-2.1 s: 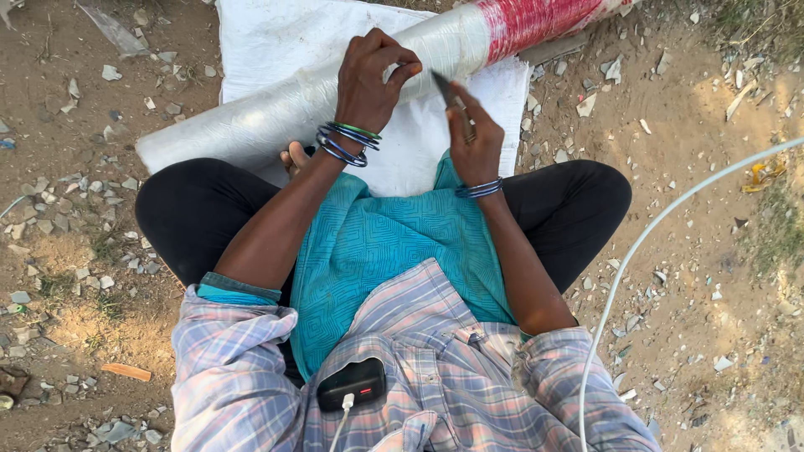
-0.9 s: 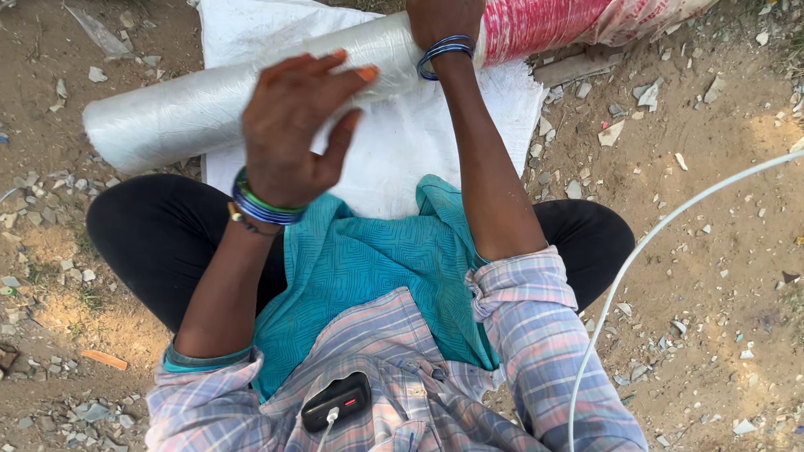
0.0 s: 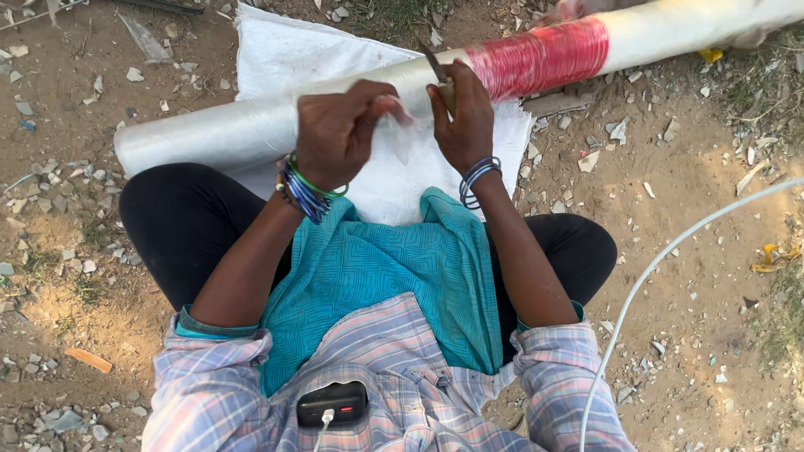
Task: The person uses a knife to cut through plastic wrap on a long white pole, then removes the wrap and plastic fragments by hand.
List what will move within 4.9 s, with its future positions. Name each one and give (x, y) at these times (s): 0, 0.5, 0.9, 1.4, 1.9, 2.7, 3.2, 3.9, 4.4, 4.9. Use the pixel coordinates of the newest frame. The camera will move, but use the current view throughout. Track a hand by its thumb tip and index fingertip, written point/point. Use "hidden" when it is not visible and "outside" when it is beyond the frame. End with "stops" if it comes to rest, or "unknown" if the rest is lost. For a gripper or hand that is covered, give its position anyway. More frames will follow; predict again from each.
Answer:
long white pole with red band: (450, 78) (428, 56) (394, 66) (442, 92) (437, 90) (399, 67) (437, 79) (418, 63) (439, 100) (448, 81)
small knife: (442, 79) (409, 10) (373, 14) (435, 17) (443, 37) outside outside (542, 36) (618, 81) (381, 11)
left hand: (383, 102)/(389, 101) (265, 37)/outside (324, 132)/(316, 38) (389, 94)/(379, 83) (395, 104)/(380, 99) outside (341, 115)/(359, 54) (350, 103)/(344, 75) (347, 134)/(330, 120) (326, 110)/(291, 125)
right hand: (432, 90)/(447, 72) (402, 13)/(413, 11) (370, 20)/(381, 5) (424, 28)/(440, 19) (429, 54)/(440, 48) outside outside (635, 93)/(635, 101) (597, 86)/(607, 92) (389, 40)/(402, 23)

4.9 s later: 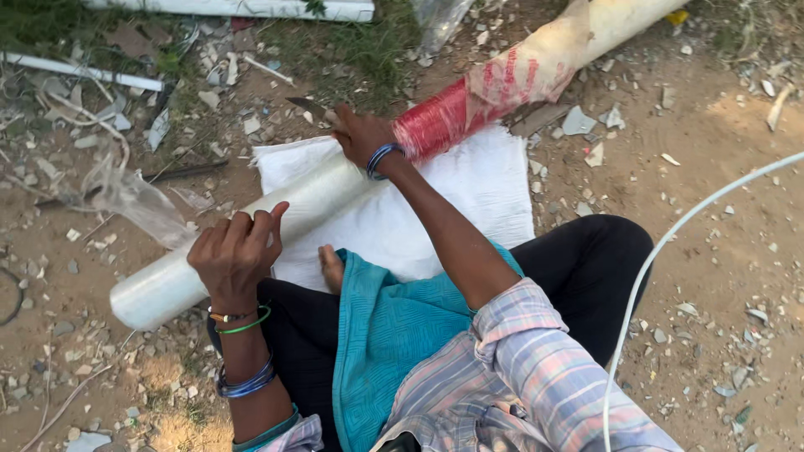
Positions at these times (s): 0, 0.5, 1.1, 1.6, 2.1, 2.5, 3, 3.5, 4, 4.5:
long white pole with red band: (377, 147) (376, 170) (342, 176) (342, 153) (340, 150) (334, 143) (319, 192) (303, 202) (303, 202) (316, 187)
small knife: (322, 114) (318, 95) (350, 183) (340, 155) (336, 156) (331, 152) (324, 169) (291, 200) (296, 198) (330, 202)
crumpled clear plastic wrap: hidden hidden hidden hidden hidden hidden (167, 214) (259, 281) (273, 247) (298, 250)
left hand: (282, 211)/(257, 234) (265, 242)/(182, 219) (287, 226)/(269, 188) (276, 204)/(274, 198) (287, 200)/(273, 171) (279, 194)/(279, 174) (227, 227)/(233, 215) (260, 245)/(206, 190) (140, 202)/(142, 202) (276, 234)/(254, 191)
right hand: (337, 132)/(343, 115) (315, 94)/(325, 89) (346, 177)/(340, 160) (339, 157)/(325, 124) (341, 158)/(330, 127) (338, 157)/(325, 126) (325, 177)/(323, 159) (273, 253)/(264, 219) (296, 235)/(295, 224) (325, 232)/(329, 221)

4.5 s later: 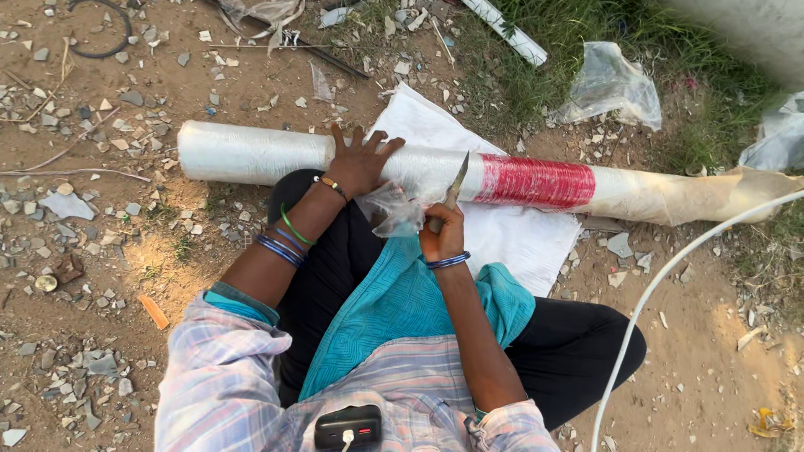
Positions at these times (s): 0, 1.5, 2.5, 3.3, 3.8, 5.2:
long white pole with red band: (465, 176) (463, 173) (464, 168) (466, 166) (459, 161) (488, 167)
small knife: (452, 192) (446, 210) (411, 190) (412, 172) hidden (467, 144)
crumpled clear plastic wrap: (397, 208) (422, 253) (417, 250) (431, 246) (431, 249) (449, 233)
left hand: (388, 184)/(402, 140) (395, 181)/(389, 174) (391, 181)/(393, 176) (398, 184)/(393, 169) (394, 192)/(401, 182) (423, 180)/(418, 183)
right hand: (430, 212)/(439, 205) (436, 217)/(446, 214) (411, 198)/(420, 179) (412, 177)/(410, 151) (431, 207)/(424, 186) (463, 146)/(472, 145)

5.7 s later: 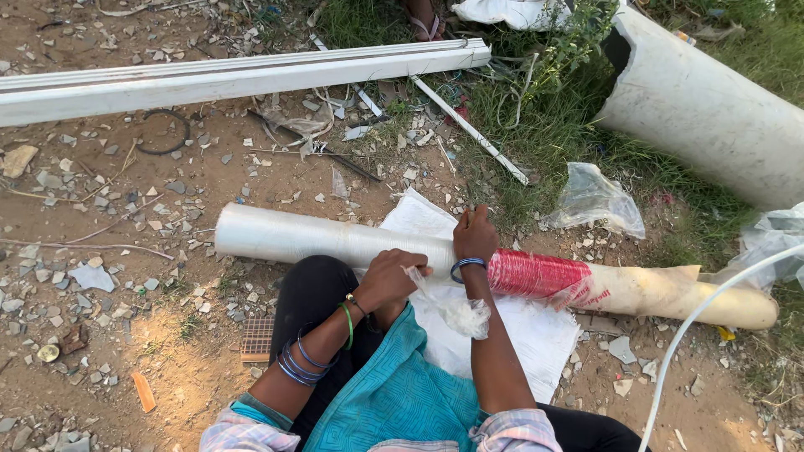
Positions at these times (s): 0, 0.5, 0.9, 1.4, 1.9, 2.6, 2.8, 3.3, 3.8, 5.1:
long white pole with red band: (472, 265) (478, 261) (481, 269) (473, 261) (467, 245) (472, 256) (469, 252) (470, 240) (478, 264) (459, 256)
small knife: (472, 207) (469, 203) (478, 216) (464, 239) (457, 216) (465, 211) (460, 206) (466, 195) (464, 209) (457, 276)
crumpled clear plastic wrap: (455, 306) (452, 278) (448, 267) (449, 267) (451, 242) (455, 242) (460, 246) (463, 249) (470, 261) (362, 173)
left hand: (417, 274)/(422, 273) (392, 296)/(394, 224) (398, 256)/(411, 234) (415, 251)/(408, 240) (424, 229)/(412, 215) (431, 233)/(418, 229) (431, 236)/(419, 231) (432, 242)/(423, 238) (440, 256)/(436, 234) (363, 183)/(358, 165)
right hand: (466, 209)/(476, 212) (464, 207)/(475, 209) (470, 219)/(482, 219) (453, 244)/(465, 239) (456, 225)/(466, 217) (460, 221)/(467, 218) (458, 214)/(468, 215) (470, 192)/(468, 200) (458, 208)/(473, 202) (449, 282)/(461, 277)

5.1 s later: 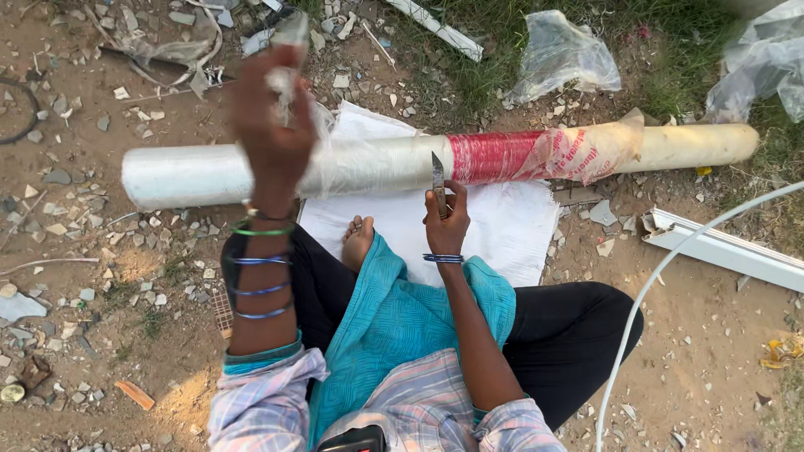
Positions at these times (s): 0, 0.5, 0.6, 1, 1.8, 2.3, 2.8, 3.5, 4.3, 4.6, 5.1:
long white pole with red band: (437, 161) (448, 155) (444, 154) (443, 157) (431, 140) (441, 142) (450, 136) (448, 139) (453, 142) (455, 146) (464, 96)
small knife: (438, 185) (430, 166) (423, 162) (427, 173) (410, 172) (398, 169) (415, 142) (413, 138) (417, 150) (418, 154) (442, 177)
crumpled clear plastic wrap: (286, 78) (357, 73) stops
left hand: (295, 92)/(279, 66) (401, 155)/(397, 151) (398, 151)/(398, 151) (408, 146)/(402, 151) (399, 136)/(393, 138) (409, 130)/(401, 129) (411, 123)/(406, 120) (404, 131)/(404, 136) (411, 140)/(414, 137) (410, 143)/(415, 139) (400, 82)/(394, 76)
right hand: (430, 193)/(443, 184) (426, 175)/(436, 164) (426, 166)/(435, 156) (426, 175)/(431, 170) (406, 176)/(417, 159) (389, 186)/(409, 167) (417, 140)/(420, 141) (414, 141)/(421, 152) (426, 146)/(420, 162) (430, 145)/(422, 166) (443, 180)/(436, 196)

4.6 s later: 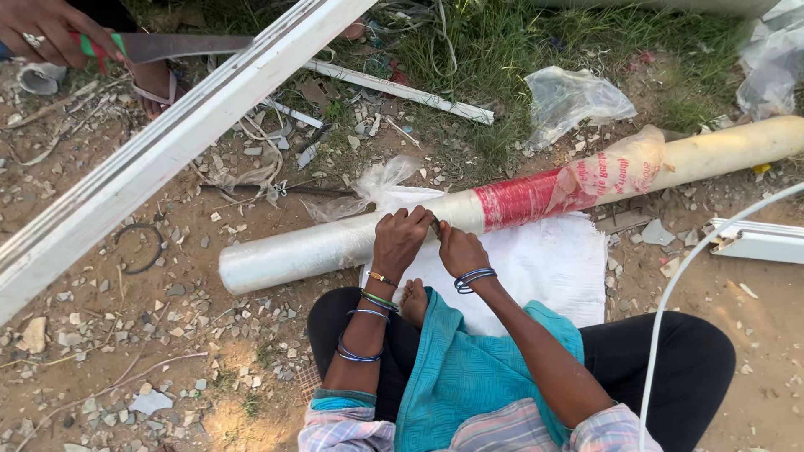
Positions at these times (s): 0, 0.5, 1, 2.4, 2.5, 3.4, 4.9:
long white pole with red band: (465, 212) (450, 174) (469, 186) (466, 222) (470, 220) (484, 211) (461, 228)
small knife: (437, 229) (464, 241) (458, 174) (439, 189) (440, 190) hidden (428, 238)
crumpled clear plastic wrap: (382, 178) (382, 178) (382, 178) (517, 289) (506, 282) (471, 207) (414, 188)
left hand: (423, 223)/(426, 218) (395, 181)/(389, 179) (421, 208)/(411, 185) (591, 374)/(593, 370) (580, 350)/(580, 333) (431, 246)/(426, 212) (361, 282)/(348, 245)
right hand: (443, 218)/(445, 237) (465, 244)/(465, 259) (451, 182)/(460, 172) (427, 193)/(432, 193) (425, 196)/(433, 192) (442, 187)/(453, 183) (432, 215)/(427, 217)

